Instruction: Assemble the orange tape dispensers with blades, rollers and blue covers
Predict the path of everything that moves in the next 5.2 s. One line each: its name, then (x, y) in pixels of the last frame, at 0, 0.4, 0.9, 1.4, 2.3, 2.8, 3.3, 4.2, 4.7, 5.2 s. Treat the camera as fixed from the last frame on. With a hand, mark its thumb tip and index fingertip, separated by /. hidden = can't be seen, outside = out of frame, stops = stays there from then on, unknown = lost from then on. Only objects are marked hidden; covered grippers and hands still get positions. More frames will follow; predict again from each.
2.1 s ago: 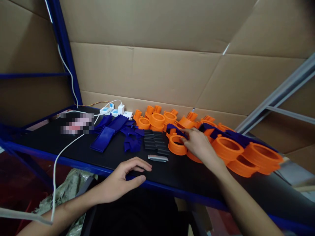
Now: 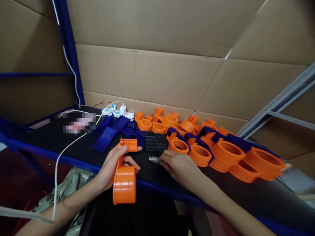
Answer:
orange tape dispenser body: (125, 173) (125, 176) (130, 182) (129, 185) (120, 170) (120, 170) (120, 172) (132, 175) (119, 173) (118, 173)
serrated metal blade: (154, 159) (155, 160) (155, 158) (141, 148) (125, 138) (126, 138) (127, 138) (130, 141) (124, 137) (121, 137)
black roller: hidden hidden hidden hidden hidden hidden (149, 142) (131, 145) (126, 142) (123, 142)
left hand: (128, 145)/(137, 146) (131, 147)/(138, 149) (137, 153)/(140, 152) (140, 158)/(142, 154) (125, 142)/(130, 139) (125, 142)/(130, 139) (125, 143)/(131, 142) (134, 149)/(133, 144) (122, 141)/(134, 147) (120, 140)/(132, 144)
right hand: (164, 160)/(160, 161) (166, 161)/(164, 163) (155, 155)/(154, 154) (141, 148)/(140, 148) (141, 150)/(138, 146) (140, 151)/(138, 147) (153, 151)/(150, 146) (137, 147)/(132, 143) (143, 143)/(135, 139) (141, 150)/(139, 149)

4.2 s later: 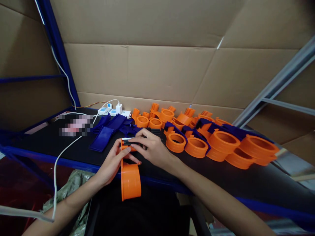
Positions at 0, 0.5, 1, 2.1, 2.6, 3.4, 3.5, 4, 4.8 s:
orange tape dispenser body: (129, 172) (116, 171) (116, 171) (117, 174) (118, 173) (120, 175) (121, 175) (123, 176) (123, 171)
serrated metal blade: (127, 139) (121, 136) (118, 136) (120, 137) (121, 137) (123, 139) (123, 139) (123, 140) (123, 136)
black roller: (127, 143) (123, 140) (120, 140) (123, 141) (123, 141) (123, 143) (124, 143) (124, 144) (124, 141)
left hand: (132, 146)/(130, 142) (119, 139)/(131, 144) (117, 138)/(130, 142) (121, 140)/(129, 139) (121, 140)/(128, 138) (130, 148)/(128, 143) (129, 147)/(128, 142) (130, 148)/(129, 144) (116, 139)/(126, 135)
right hand: (134, 144)/(129, 141) (139, 140)/(132, 136) (139, 147)/(136, 145) (135, 147)/(130, 137) (137, 147)/(134, 133) (135, 151)/(132, 138) (135, 151)/(131, 139) (135, 152)/(131, 140) (138, 149)/(133, 137)

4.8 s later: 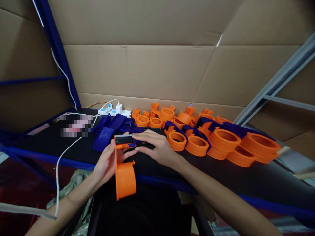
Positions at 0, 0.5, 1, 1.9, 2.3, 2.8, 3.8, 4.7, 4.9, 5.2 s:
orange tape dispenser body: (123, 170) (128, 167) (116, 167) (126, 175) (131, 170) (132, 167) (130, 170) (124, 183) (125, 186) (126, 181)
serrated metal blade: (123, 136) (116, 134) (109, 132) hidden hidden hidden hidden (113, 180) (114, 184) (117, 180)
small blue side cap: (134, 143) (129, 139) (123, 143) (112, 152) (115, 148) (113, 147) (113, 157) (115, 203) (117, 207) (119, 200)
long blue cover: (117, 122) (117, 122) (117, 122) (125, 134) (130, 142) (129, 146) (138, 157) (142, 185) (140, 187) (142, 184)
left hand: (116, 138)/(126, 135) (120, 143)/(121, 136) (95, 136)/(119, 136) (115, 144)/(127, 143) (114, 140)/(123, 134) (110, 138)/(120, 133) (122, 156)/(117, 135) (132, 214)/(132, 163) (131, 215)/(133, 165) (133, 216)/(134, 161)
right hand: (138, 148)/(133, 137) (127, 164)/(126, 156) (129, 141)/(129, 138) unknown

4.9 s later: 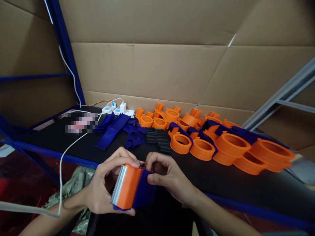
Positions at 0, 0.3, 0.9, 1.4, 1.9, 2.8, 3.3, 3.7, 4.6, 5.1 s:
orange tape dispenser body: (129, 187) (131, 183) (171, 152) (204, 134) stops
orange tape dispenser body: (172, 115) (172, 115) (172, 115) (172, 115) (174, 114) (130, 167) (132, 171) (132, 172) (135, 175) (135, 175)
small blue side cap: (121, 208) (123, 202) (150, 127) (192, 120) stops
long blue cover: (145, 190) (147, 187) (173, 135) (207, 125) stops
serrated metal blade: hidden hidden hidden hidden hidden hidden (156, 154) (158, 155) (160, 143) (151, 143)
serrated metal blade: hidden hidden hidden hidden hidden hidden hidden (162, 156) (167, 144) (160, 144)
left hand: (135, 218)/(138, 166) (137, 219)/(139, 162) (128, 148)/(132, 138) (139, 157)/(147, 156) (140, 158)/(148, 159) (127, 142)/(129, 135) (133, 145)/(135, 139) (133, 147)/(135, 139) (138, 149)/(139, 143) (138, 149)/(138, 143)
right hand: (147, 179)/(150, 172) (146, 175)/(150, 169) (182, 141)/(177, 130) (207, 128)/(212, 128) (178, 119)/(180, 115) (153, 165)/(152, 162) (165, 157)/(163, 156) (164, 157)/(164, 157) (165, 144)/(164, 143) (159, 145)/(157, 144)

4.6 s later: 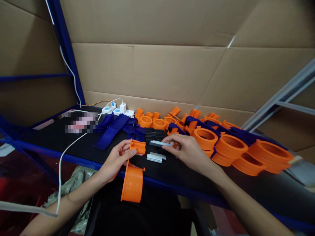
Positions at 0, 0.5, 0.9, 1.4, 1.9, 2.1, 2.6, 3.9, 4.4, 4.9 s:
orange tape dispenser body: (133, 174) (133, 175) (133, 176) (133, 175) (127, 183) (127, 184) (126, 182) (132, 165) (127, 163) (132, 168)
serrated metal blade: (158, 143) (150, 143) (143, 145) (144, 144) (137, 149) (137, 149) (139, 147) (131, 135) stops
serrated metal blade: (165, 144) (158, 144) (155, 146) (154, 145) (148, 149) (148, 149) (149, 152) (143, 153) stops
black roller: hidden hidden hidden hidden hidden hidden hidden (152, 137) (152, 137) (133, 139)
left hand: (137, 150)/(137, 143) (137, 149)/(137, 143) (137, 150)/(137, 143) (137, 150)/(138, 143) (139, 149)/(139, 149) (138, 148)/(137, 151) (136, 146)/(136, 148) (124, 138)/(129, 134) (122, 136)/(127, 132) (127, 140)/(131, 136)
right hand: (163, 145)/(163, 144) (158, 145)/(156, 145) (157, 147)/(154, 146) (154, 146)/(151, 144) (148, 150)/(148, 150) (149, 150)/(151, 151) (159, 152)/(161, 153) (149, 138)/(148, 137) (150, 140)/(146, 136) (137, 140)/(133, 135)

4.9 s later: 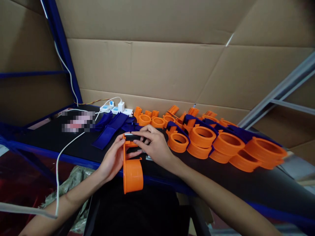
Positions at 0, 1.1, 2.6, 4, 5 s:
orange tape dispenser body: (131, 167) (118, 171) (122, 172) (129, 176) (107, 183)
serrated metal blade: (129, 134) (121, 135) (125, 137) hidden (103, 146)
black roller: (132, 138) (124, 139) (127, 141) (125, 143) hidden
small blue side cap: hidden (137, 140) (136, 140) (136, 141) (88, 162)
left hand: (126, 139)/(130, 135) (121, 137)/(132, 140) (126, 140)/(129, 141) (119, 148)/(128, 138) (82, 162)/(118, 141)
right hand: (136, 139)/(132, 134) (137, 145)/(136, 143) (136, 146)/(131, 135) (142, 158)/(137, 152) (127, 147)/(123, 147)

